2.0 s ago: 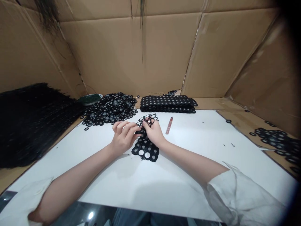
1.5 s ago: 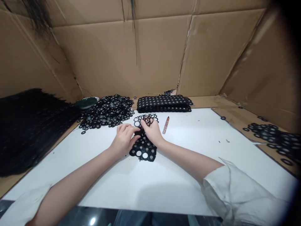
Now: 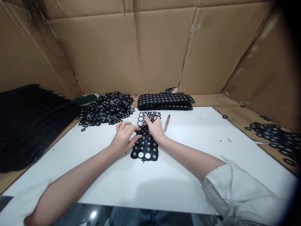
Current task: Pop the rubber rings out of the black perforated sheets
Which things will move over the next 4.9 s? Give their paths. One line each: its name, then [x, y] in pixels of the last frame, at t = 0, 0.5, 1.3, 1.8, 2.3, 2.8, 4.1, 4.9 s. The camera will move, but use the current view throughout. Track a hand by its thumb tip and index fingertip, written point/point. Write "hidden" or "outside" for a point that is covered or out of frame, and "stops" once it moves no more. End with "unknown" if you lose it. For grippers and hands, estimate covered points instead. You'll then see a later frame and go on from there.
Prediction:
handful of black rubber rings: hidden hidden [127, 124] [130, 128] [132, 131] hidden hidden hidden
left hand: [139, 134]/[138, 131] [139, 134]/[142, 127] [128, 125]/[126, 121] [140, 133]/[140, 129] [139, 133]/[140, 123] [138, 134]/[141, 126] [145, 143]/[146, 137] [142, 137]/[145, 129]

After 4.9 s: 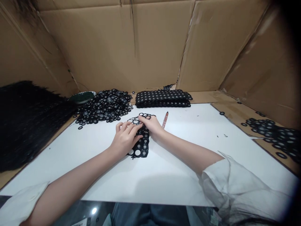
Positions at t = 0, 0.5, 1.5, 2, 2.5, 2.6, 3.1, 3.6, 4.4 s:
black perforated rubber sheet: [143, 137] [143, 136] [142, 135] [142, 136] [138, 135] [138, 135] [137, 135] [136, 130] [152, 133]
handful of black rubber rings: hidden hidden hidden hidden [88, 111] [82, 112] [78, 117] hidden hidden
left hand: [140, 134]/[143, 126] [139, 133]/[140, 127] [141, 135]/[142, 123] [144, 142]/[143, 135] [94, 110]/[90, 106] [88, 112]/[84, 108] [78, 114]/[80, 119] [120, 116]/[122, 119] [135, 131]/[140, 130]
right hand: [139, 116]/[140, 123] [139, 118]/[141, 123] [139, 115]/[139, 122] [139, 117]/[142, 124] [137, 119]/[142, 127] [139, 118]/[142, 126] [137, 116]/[139, 124] [142, 113]/[142, 113] [189, 128]/[190, 124]

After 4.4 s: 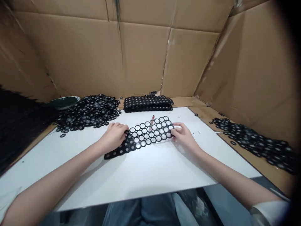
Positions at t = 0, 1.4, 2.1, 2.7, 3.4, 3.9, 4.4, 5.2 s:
black perforated rubber sheet: [141, 136] [136, 142] [141, 145] [141, 143] [140, 145] [142, 147] [146, 148] [144, 149]
left hand: [125, 134]/[130, 133] [119, 124]/[120, 128] [130, 130]/[130, 135] [129, 132]/[130, 136] [128, 135]/[129, 137] [121, 124]/[121, 131] [111, 119]/[112, 123] [125, 128]/[125, 133]
right hand: [171, 129]/[172, 125] [135, 136]/[134, 136] [135, 136]/[132, 135] [135, 130]/[133, 134] [129, 139]/[132, 136] [129, 134]/[128, 136] [132, 134]/[133, 138] [133, 134]/[132, 133]

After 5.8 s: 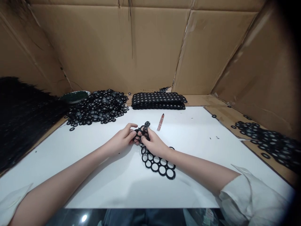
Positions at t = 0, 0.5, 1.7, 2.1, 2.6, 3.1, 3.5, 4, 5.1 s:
black perforated rubber sheet: [150, 154] [148, 152] [147, 156] [143, 154] [145, 156] [144, 157] [146, 159] [145, 155] [145, 154]
handful of black rubber rings: hidden [120, 121] hidden [113, 119] [118, 120] [124, 122] hidden hidden hidden
left hand: [137, 132]/[140, 131] [120, 120]/[121, 122] [139, 135]/[141, 137] [113, 115]/[116, 121] [133, 127]/[132, 135] [121, 119]/[122, 127] [137, 133]/[138, 135] [130, 122]/[127, 129] [125, 122]/[127, 123]
right hand: [141, 137]/[140, 136] [142, 139]/[140, 138] [137, 137]/[137, 139] [138, 136]/[138, 139] [137, 137]/[137, 136] [137, 140]/[134, 139] [139, 143]/[137, 144] [140, 139]/[137, 139] [140, 133]/[142, 136]

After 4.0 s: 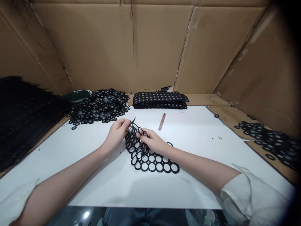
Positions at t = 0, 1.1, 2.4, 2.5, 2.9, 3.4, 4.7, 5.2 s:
left hand: [131, 120]/[128, 127] [126, 120]/[127, 122] [133, 129]/[138, 128] [137, 133]/[141, 133] [135, 126]/[135, 131] [136, 128]/[138, 131] [123, 118]/[127, 121] [138, 129]/[138, 130]
right hand: [140, 137]/[138, 138] [141, 131]/[143, 134] [139, 136]/[144, 130] [139, 136]/[145, 131] [136, 138]/[141, 132] [139, 135]/[146, 130] [140, 131]/[144, 130] [140, 132]/[142, 128]

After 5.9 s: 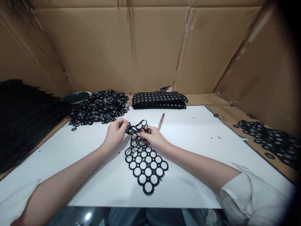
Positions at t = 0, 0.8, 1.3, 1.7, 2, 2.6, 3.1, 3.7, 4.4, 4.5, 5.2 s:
handful of black rubber rings: [120, 125] [124, 127] [126, 128] [122, 125] [121, 124] [119, 123] [120, 122] [124, 126] [118, 120] [118, 120] [121, 124]
left hand: [127, 123]/[129, 127] [134, 131]/[137, 129] [128, 126]/[130, 127] [125, 123]/[126, 122] [136, 131]/[136, 130] [127, 121]/[129, 124] [122, 120]/[123, 118] [130, 124]/[130, 128] [125, 118]/[125, 122] [125, 118]/[125, 122] [125, 121]/[119, 124]
right hand: [137, 133]/[139, 133] [138, 135]/[139, 135] [139, 133]/[140, 136] [140, 132]/[142, 135] [140, 132]/[138, 132] [139, 132]/[133, 130] [143, 135]/[137, 129] [144, 135]/[139, 129] stops

